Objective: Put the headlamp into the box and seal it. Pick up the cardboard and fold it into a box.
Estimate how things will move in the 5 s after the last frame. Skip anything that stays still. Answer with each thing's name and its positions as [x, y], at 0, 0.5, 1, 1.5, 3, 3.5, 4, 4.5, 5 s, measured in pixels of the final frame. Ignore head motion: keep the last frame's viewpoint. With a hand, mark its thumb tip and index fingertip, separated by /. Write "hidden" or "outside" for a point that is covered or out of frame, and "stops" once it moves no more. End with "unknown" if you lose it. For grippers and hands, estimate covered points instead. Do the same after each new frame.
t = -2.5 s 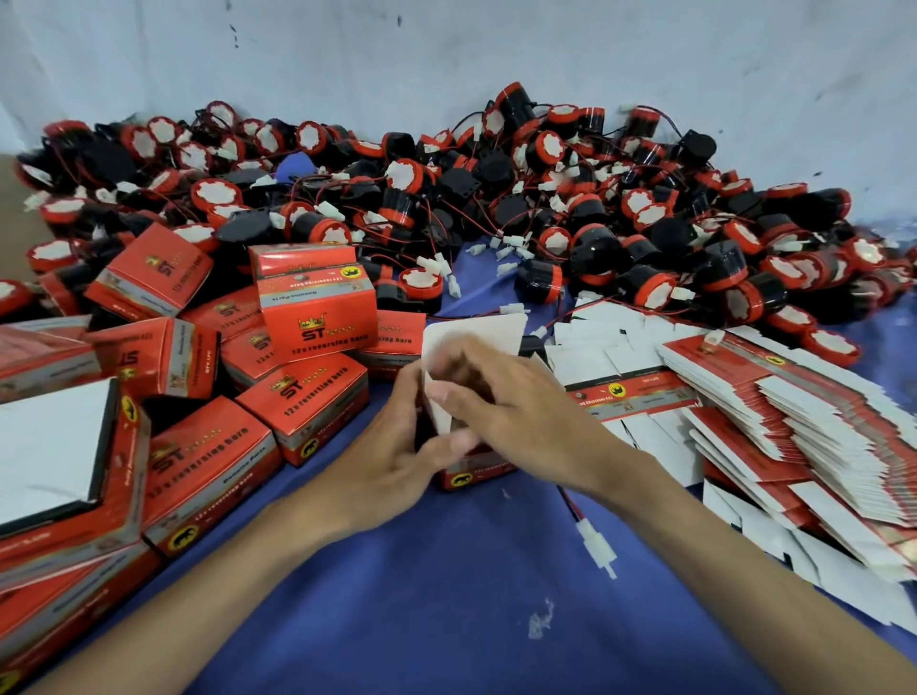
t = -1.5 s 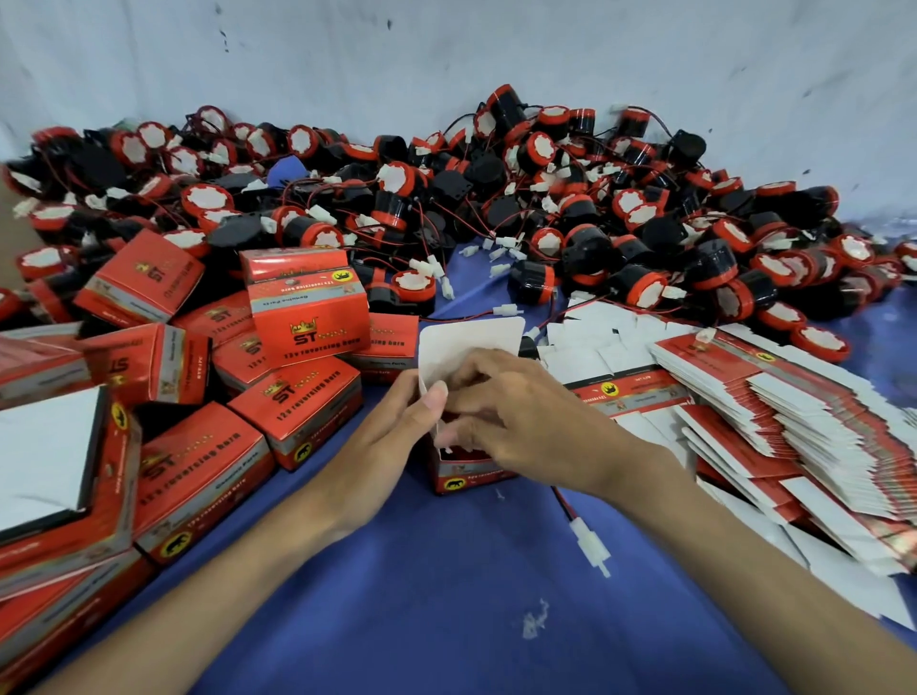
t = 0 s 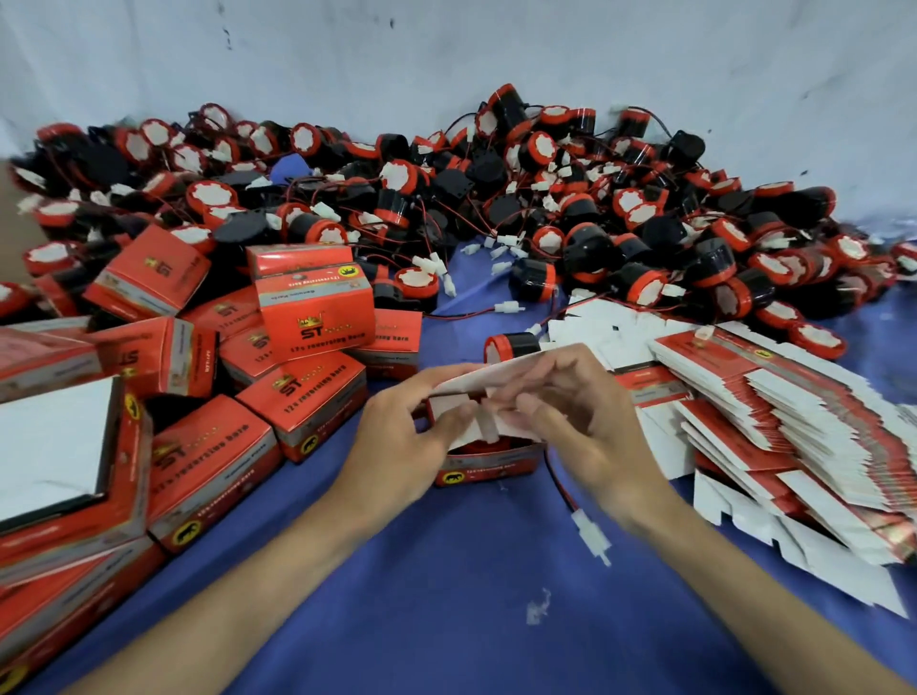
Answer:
red cardboard horn box: [484, 437] [491, 432] [489, 434] [492, 429] [142, 299] stops
red cardboard horn box: hidden hidden hidden hidden [505, 440] [501, 459] [539, 406] [499, 445] [504, 466]
left hand: [474, 403]/[491, 369] [493, 443]/[491, 378] [474, 440]/[487, 393] [485, 452]/[493, 410] [480, 480]/[497, 420] [512, 531]/[521, 478] [445, 354]/[465, 308] [435, 391]/[396, 365] [472, 399]/[510, 393]
right hand: [518, 394]/[519, 381] [499, 417]/[488, 371] [503, 440]/[494, 393] [599, 345]/[612, 331] [563, 385]/[543, 387] [529, 469]/[494, 346] [539, 382]/[571, 277] [527, 396]/[536, 377] [579, 370]/[511, 353]

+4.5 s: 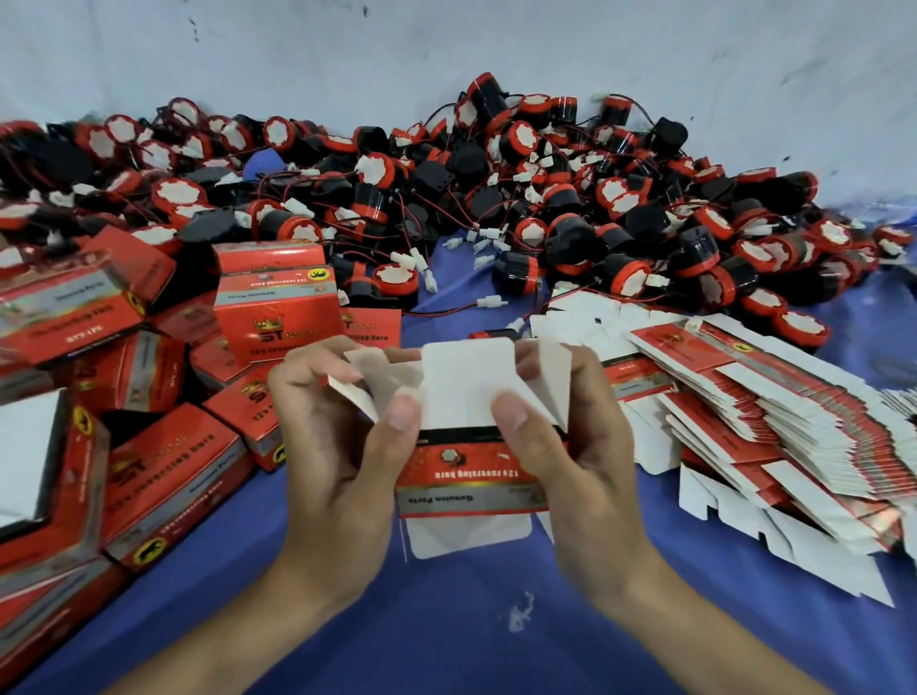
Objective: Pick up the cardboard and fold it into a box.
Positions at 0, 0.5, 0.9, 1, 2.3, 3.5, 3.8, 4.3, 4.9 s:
red cardboard horn box: [470, 451] [475, 473] [474, 485] [476, 485] [462, 492] [471, 489] [443, 377] [456, 398] [438, 411]
left hand: [402, 396]/[360, 370] [437, 405]/[483, 395] [466, 413]/[490, 411] [465, 413]/[481, 453] [426, 410]/[448, 394] [461, 427]/[466, 402] [467, 413]/[403, 325] [482, 453]/[426, 355] [469, 444]/[442, 338]
right hand: [498, 399]/[508, 379] [550, 370]/[483, 353] [492, 386]/[458, 344] [491, 392]/[470, 343] [474, 417]/[458, 411] [515, 418]/[493, 406] [552, 388]/[548, 390] [460, 435]/[483, 408] [462, 474]/[434, 462]

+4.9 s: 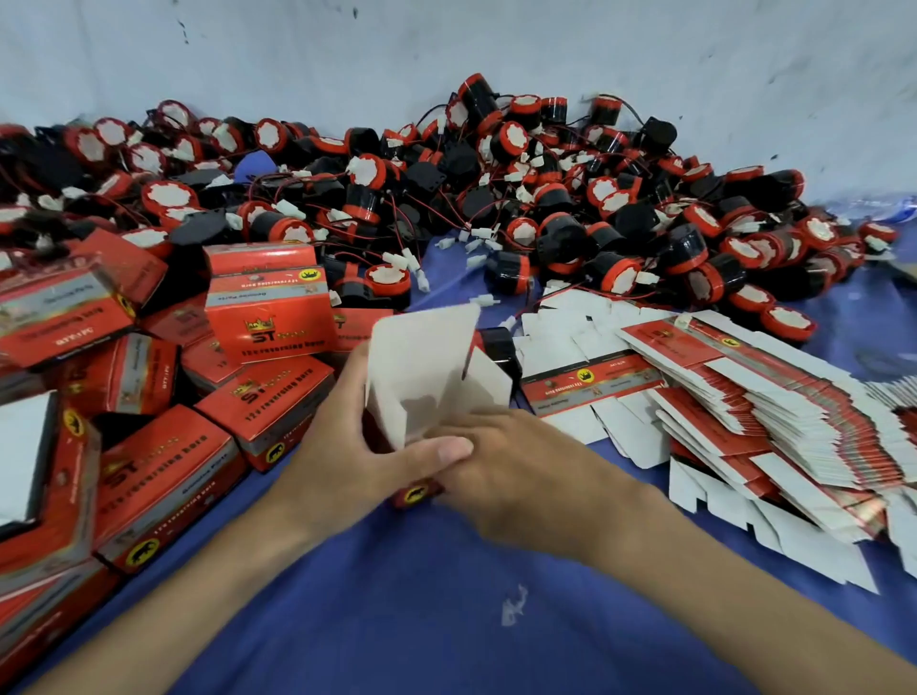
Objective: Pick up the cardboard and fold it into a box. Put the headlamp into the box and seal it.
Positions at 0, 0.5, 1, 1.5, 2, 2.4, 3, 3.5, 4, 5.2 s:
red cardboard horn box: [430, 408] [406, 397] [432, 426] [435, 431] [424, 436] [423, 435] [445, 417] [441, 427] [428, 425] [442, 424]
black and red headlamp with wire: [499, 351] [487, 358] [400, 330] [413, 371] [431, 389] [430, 389] [425, 412] [425, 412] [425, 412] hidden
left hand: [459, 440]/[432, 336] [380, 392]/[378, 363] [429, 402]/[407, 343] [408, 419]/[390, 373] [392, 425]/[378, 407] [396, 419]/[387, 417] [419, 404]/[417, 390] [456, 399]/[428, 348] [459, 414]/[430, 350] [439, 401]/[437, 331]
right hand: [455, 471]/[426, 460] [466, 371]/[484, 321] [395, 388]/[392, 282] [424, 401]/[415, 312] [404, 417]/[420, 359] [415, 403]/[417, 341] [518, 426]/[481, 341] [437, 348]/[423, 345] [429, 377]/[416, 369] [418, 417]/[411, 417]

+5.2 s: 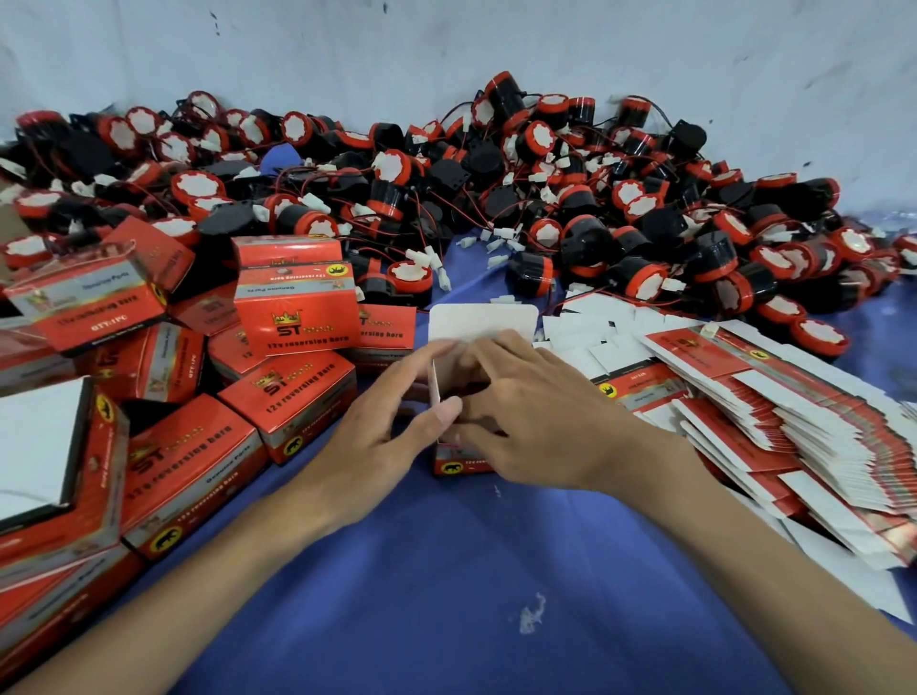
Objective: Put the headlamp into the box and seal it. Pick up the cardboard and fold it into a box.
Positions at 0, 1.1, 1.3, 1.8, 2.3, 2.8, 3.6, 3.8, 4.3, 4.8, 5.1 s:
red cardboard horn box: [470, 427] [477, 423] [474, 426] [476, 423] [474, 424] [478, 424] [198, 290] stops
red cardboard horn box: hidden hidden hidden hidden hidden hidden [660, 332] [559, 409] [514, 452] [512, 451] [532, 536]
left hand: [464, 403]/[464, 332] [466, 415]/[475, 383] [468, 419]/[470, 368] [453, 420]/[465, 384] [465, 445]/[466, 388] [462, 445]/[478, 401] [456, 423]/[477, 416] [461, 401]/[456, 339] [492, 538]/[504, 450] [481, 479]/[478, 447] [487, 519]/[510, 486]
right hand: [440, 417]/[432, 417] [505, 409]/[485, 381] [499, 407]/[493, 365] [503, 425]/[494, 384] [502, 436]/[492, 385] [513, 440]/[491, 402] [707, 329]/[690, 316] [699, 314]/[679, 299] [586, 405]/[584, 363] [631, 390]/[553, 334] [544, 437]/[494, 375]

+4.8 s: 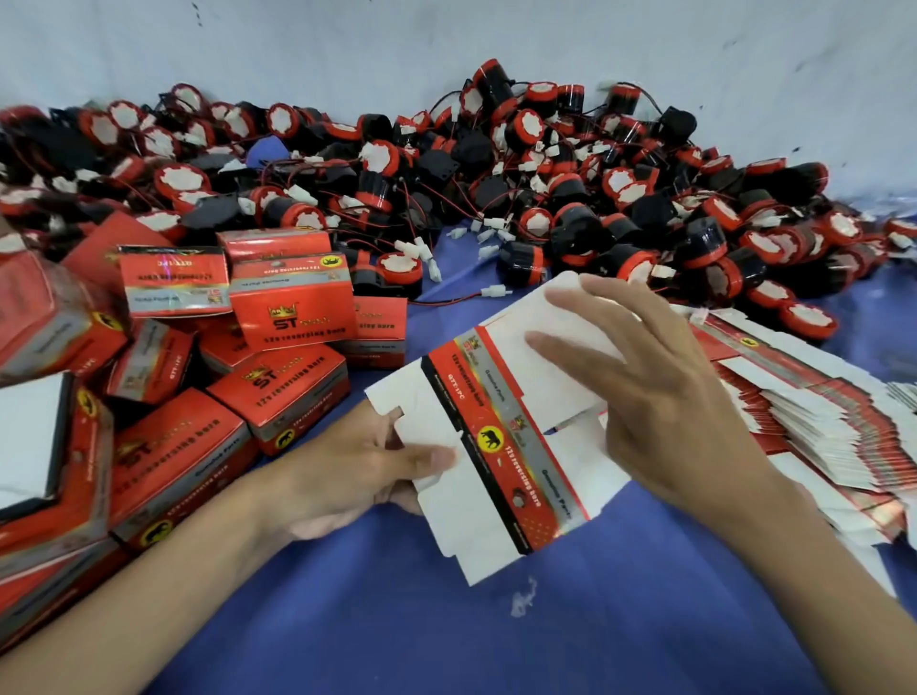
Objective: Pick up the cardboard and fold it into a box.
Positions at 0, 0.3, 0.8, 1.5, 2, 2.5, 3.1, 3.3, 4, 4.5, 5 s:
red cardboard horn box: [502, 437] [522, 520] [512, 526] [488, 479] [499, 463] [497, 452] [472, 465] [475, 463] [483, 491] [483, 493] [491, 481]
left hand: [471, 466]/[468, 434] [477, 505]/[500, 472] [476, 496]/[478, 481] [438, 431]/[464, 392] [434, 375]/[434, 356] [471, 414]/[437, 312] [434, 379]/[413, 361] [440, 381]/[466, 369] [452, 399]/[455, 428] [471, 416]/[479, 425] [487, 438]/[494, 421]
right hand: [619, 374]/[540, 320] [532, 423]/[482, 362] [487, 445]/[458, 382] [465, 516]/[478, 367] [465, 463]/[497, 384] [572, 374]/[518, 371] [536, 393]/[526, 382] [535, 386]/[545, 349] [529, 409]/[490, 419] [505, 417]/[488, 388] [538, 410]/[517, 443]

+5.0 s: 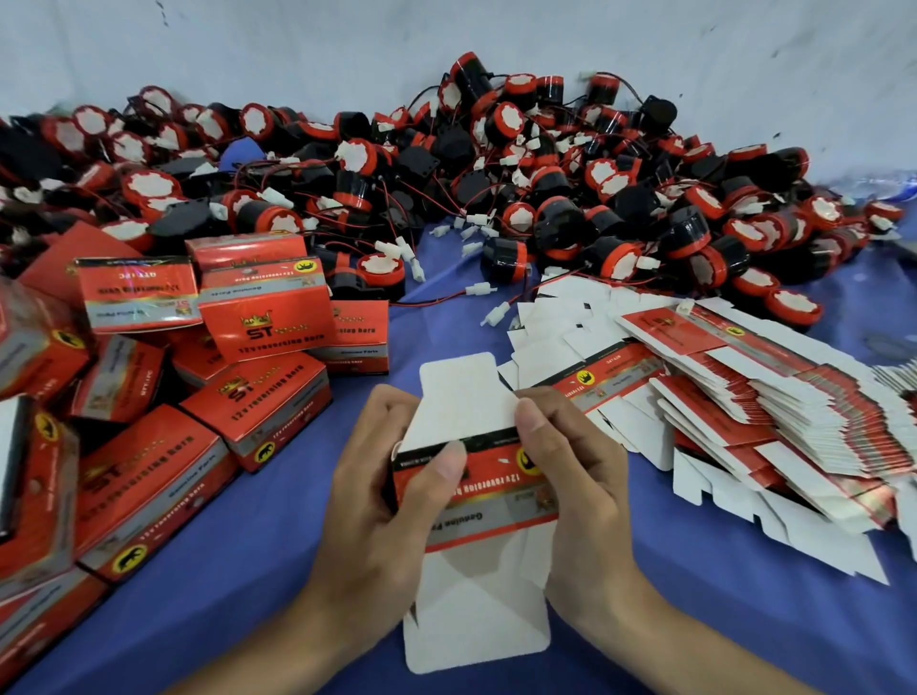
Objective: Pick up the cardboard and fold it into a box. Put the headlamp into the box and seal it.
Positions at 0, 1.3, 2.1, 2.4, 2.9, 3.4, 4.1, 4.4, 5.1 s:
red cardboard horn box: [473, 490] [462, 503] [459, 433] [427, 389] [416, 376] [418, 373] [422, 373] [424, 375] [424, 391]
black and red headlamp with wire: [504, 261] [504, 261] [504, 261] [504, 261] [497, 259] [581, 208] [520, 229] [449, 276] [418, 340]
black and red headlamp with wire: hidden hidden hidden hidden hidden [505, 327] [475, 324] hidden hidden
small white plastic connector: hidden hidden hidden hidden hidden hidden [333, 267] [274, 372] [274, 372]
left hand: [467, 447]/[475, 427] [433, 428]/[428, 472] [471, 496]/[434, 343] [452, 441]/[405, 363] [432, 428]/[388, 352] [436, 428]/[393, 353] [435, 430]/[395, 356] [439, 429]/[396, 354] [437, 441]/[399, 358]
right hand: [520, 415]/[499, 449] [509, 421]/[500, 471] [440, 431]/[472, 471] [430, 278]/[405, 290] [481, 283]/[497, 254] [579, 198]/[551, 197] [538, 187]/[476, 212] [464, 310]/[440, 245] [442, 350]/[423, 297]

